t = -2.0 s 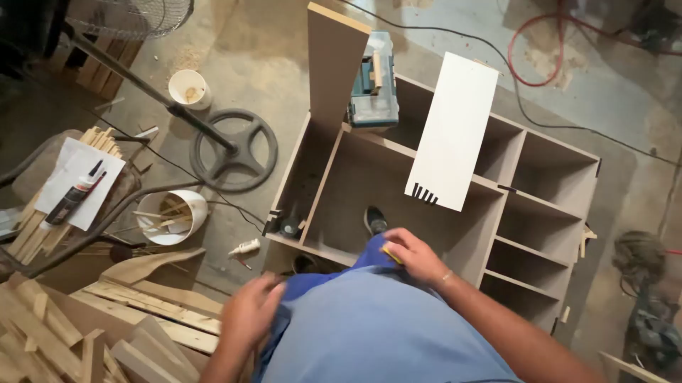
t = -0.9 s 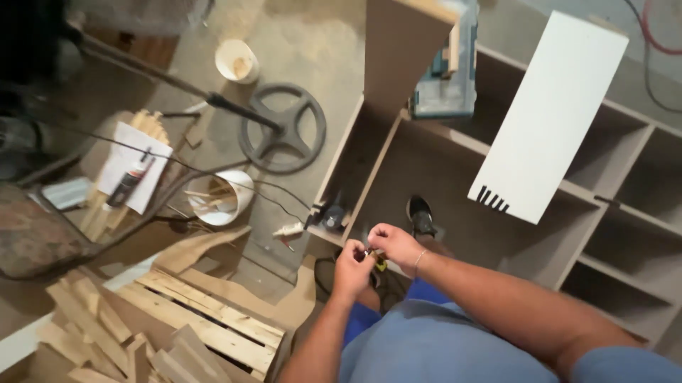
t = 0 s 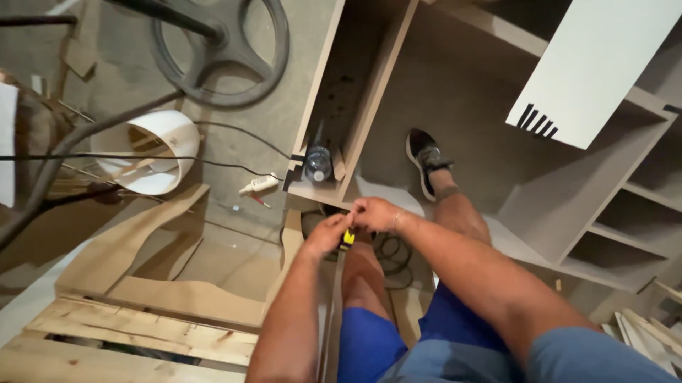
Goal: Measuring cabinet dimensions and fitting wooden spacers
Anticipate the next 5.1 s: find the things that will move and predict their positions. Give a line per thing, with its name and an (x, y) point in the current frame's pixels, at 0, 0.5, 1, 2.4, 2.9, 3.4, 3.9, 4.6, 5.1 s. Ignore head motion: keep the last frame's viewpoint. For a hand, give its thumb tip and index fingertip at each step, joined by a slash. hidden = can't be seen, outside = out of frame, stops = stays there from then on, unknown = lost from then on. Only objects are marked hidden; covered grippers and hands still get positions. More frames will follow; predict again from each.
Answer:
yellow and black tape measure: (347, 237) (337, 240) (323, 238) (324, 234) (329, 235) (332, 231) (336, 228) (342, 220) (343, 219)
left hand: (355, 215)/(354, 222) (342, 228)/(340, 228) (320, 219)/(322, 220) (317, 216)/(321, 218) (323, 217)/(327, 219) (323, 217)/(327, 224) (328, 209)/(328, 222) (327, 206)/(332, 216) (327, 206)/(332, 214)
right hand: (350, 220)/(351, 221) (349, 198)/(351, 199) (343, 173)/(343, 158) (336, 185)/(338, 160) (343, 185)/(337, 156) (339, 173)/(332, 165) (337, 169)/(337, 168) (331, 150)/(335, 158) (326, 174)/(334, 163)

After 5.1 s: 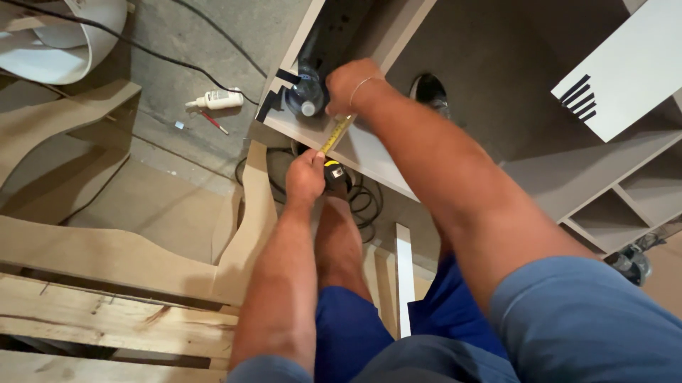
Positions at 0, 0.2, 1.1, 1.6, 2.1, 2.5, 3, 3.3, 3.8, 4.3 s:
yellow and black tape measure: (335, 173) (335, 173) (336, 173) (336, 172) (336, 172) (336, 173) (335, 173) (332, 174) (341, 192) hidden
left hand: (319, 153)/(321, 165) (320, 153)/(323, 163) (321, 154)/(323, 165) (320, 152)/(322, 168) (321, 152)/(324, 167) (320, 152)/(324, 165) (320, 153)/(323, 166) (318, 155)/(321, 166) (340, 152)/(336, 164) (341, 124)/(335, 110)
right hand: (329, 111)/(340, 98) (334, 112)/(338, 101) (337, 112)/(338, 107) (330, 111)/(342, 108) (354, 70)/(354, 68) (337, 100)/(340, 101) (339, 102)/(342, 104) stops

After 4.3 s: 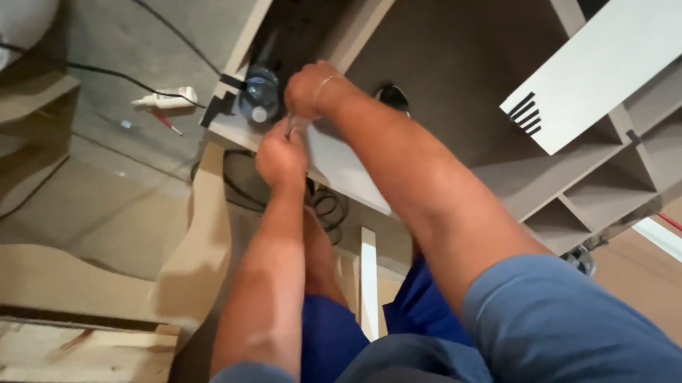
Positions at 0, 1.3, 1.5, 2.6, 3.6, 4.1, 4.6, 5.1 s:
short black tape strip: (535, 130) (534, 128) (528, 131) (294, 121) (282, 122) (278, 140) (285, 136) (299, 131)
right hand: (297, 107)/(297, 110) (525, 131)/(523, 135) (521, 136)/(519, 136) (302, 123)/(304, 125) (291, 118)/(300, 121) (288, 123)/(301, 129) (293, 126)/(303, 132) (305, 126)/(310, 135)

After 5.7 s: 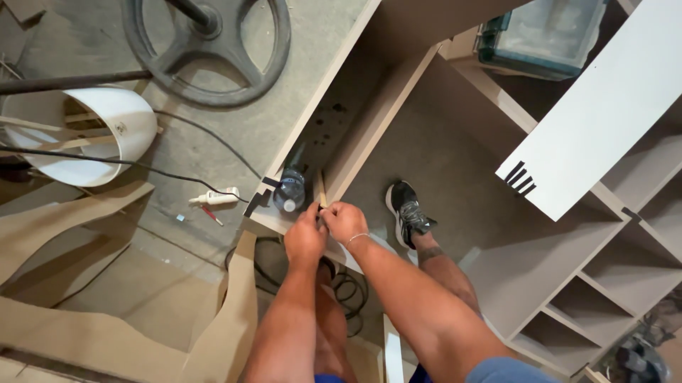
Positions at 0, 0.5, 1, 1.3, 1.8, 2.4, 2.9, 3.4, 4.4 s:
left hand: (322, 222)/(317, 205) (319, 221)/(315, 204) (321, 221)/(315, 204) (320, 223)/(315, 204) (320, 223)/(315, 204) (321, 221)/(314, 207) (317, 224)/(311, 209) (316, 234)/(304, 230) (282, 187)/(266, 185)
right hand: (321, 213)/(325, 219) (319, 211)/(323, 217) (321, 211)/(324, 216) (327, 214)/(338, 224) (314, 220)/(324, 207) (320, 206)/(322, 202) (318, 205)/(320, 204) (312, 211)/(313, 205) (308, 212)/(311, 203)

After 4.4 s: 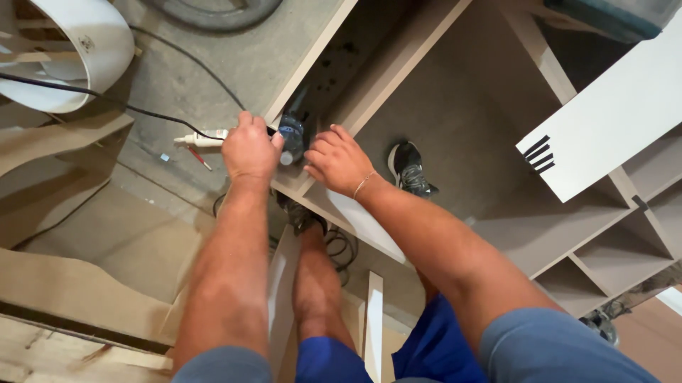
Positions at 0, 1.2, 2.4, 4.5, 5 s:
yellow and black tape measure: hidden (280, 210) outside stops
long gray laminated board: (282, 289) (282, 289) outside hidden hidden
left hand: (277, 135)/(259, 132) (273, 193)/(267, 203) outside unknown
right hand: (305, 168)/(309, 158) (360, 217)/(356, 193) (615, 278)/(607, 256) outside/(680, 230) outside

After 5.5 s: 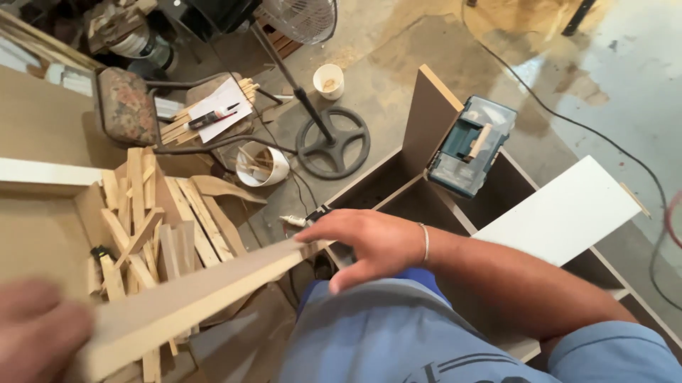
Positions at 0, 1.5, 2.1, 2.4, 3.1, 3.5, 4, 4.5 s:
long gray laminated board: (197, 298) (243, 170) (296, 175) (305, 191) (300, 202) (300, 206) (295, 209) (291, 213)
left hand: (134, 361)/(48, 362) (188, 172)/(198, 156) (254, 164)/(260, 158) (266, 179)/(273, 172) (273, 187)/(280, 180) (276, 189)/(284, 180) (268, 193)/(276, 185) (265, 197)/(274, 188)
right hand: (335, 292)/(298, 238) (309, 173)/(293, 163) (320, 193)/(323, 181) (324, 209)/(326, 195) (304, 221)/(309, 206) (304, 226)/(310, 209) (298, 229)/(305, 212) (297, 232)/(301, 212)

